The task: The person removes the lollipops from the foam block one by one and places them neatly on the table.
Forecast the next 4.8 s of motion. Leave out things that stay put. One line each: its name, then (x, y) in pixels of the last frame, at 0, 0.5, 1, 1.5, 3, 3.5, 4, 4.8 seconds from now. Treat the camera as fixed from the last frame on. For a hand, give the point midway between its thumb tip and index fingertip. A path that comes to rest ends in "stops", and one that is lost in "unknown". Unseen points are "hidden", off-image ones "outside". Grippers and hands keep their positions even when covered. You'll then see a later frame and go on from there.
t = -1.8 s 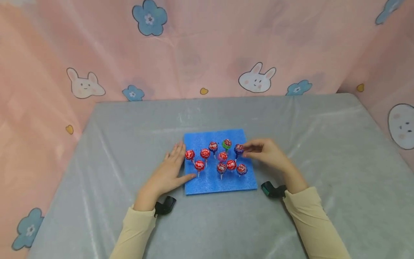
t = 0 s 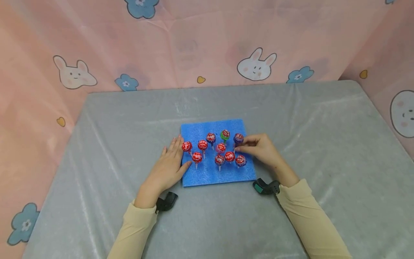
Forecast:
purple lollipop: (238, 140) (244, 132) (247, 127) (254, 122) (257, 129) stops
right hand: (243, 149) (245, 142) (250, 137) (258, 132) (264, 137) (266, 138) (266, 136) (262, 134)

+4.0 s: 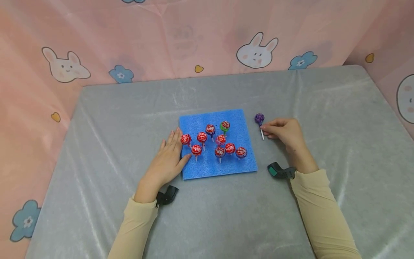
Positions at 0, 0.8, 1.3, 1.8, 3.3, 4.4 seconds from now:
green lollipop: (225, 127) (225, 127) (225, 127) (225, 127) (226, 128) (240, 118)
right hand: (267, 127) (263, 125) (247, 125) (237, 125) (233, 129) (247, 118)

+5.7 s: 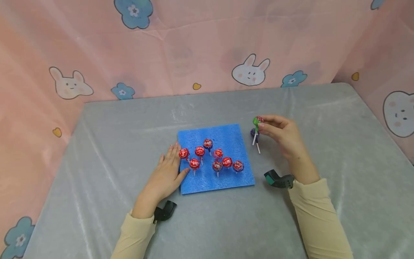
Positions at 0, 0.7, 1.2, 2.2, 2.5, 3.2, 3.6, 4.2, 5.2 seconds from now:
green lollipop: (257, 122) (268, 124) (266, 131) stops
right hand: (264, 122) (274, 123) (271, 130) (270, 131) (270, 131) (274, 129) (270, 130) (251, 154) (242, 172)

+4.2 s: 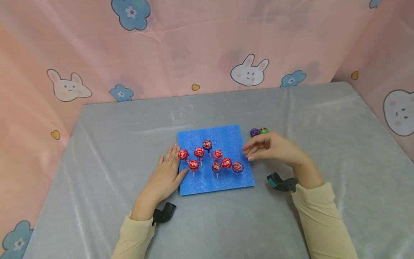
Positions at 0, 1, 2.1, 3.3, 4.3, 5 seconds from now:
purple lollipop: (237, 168) (237, 167) (239, 156) (260, 127) (278, 124) (273, 131)
right hand: (251, 154) (242, 173) (245, 163) (262, 138) (280, 134) (278, 140)

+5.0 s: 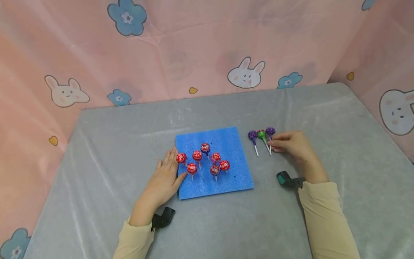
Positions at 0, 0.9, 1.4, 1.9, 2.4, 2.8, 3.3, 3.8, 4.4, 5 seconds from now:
right hand: (276, 141) (279, 140) (278, 140) (279, 140) (281, 137) (277, 136) (266, 138) (255, 144) (240, 158) (234, 167)

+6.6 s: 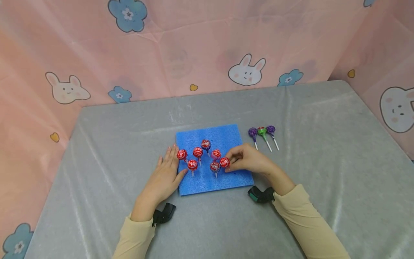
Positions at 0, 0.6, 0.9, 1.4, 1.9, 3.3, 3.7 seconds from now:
red lollipop: (224, 163) (225, 162) (226, 161) (225, 158) (227, 154) (229, 149) (229, 148)
right hand: (232, 168) (232, 167) (233, 167) (233, 166) (233, 164) (233, 160) (234, 159)

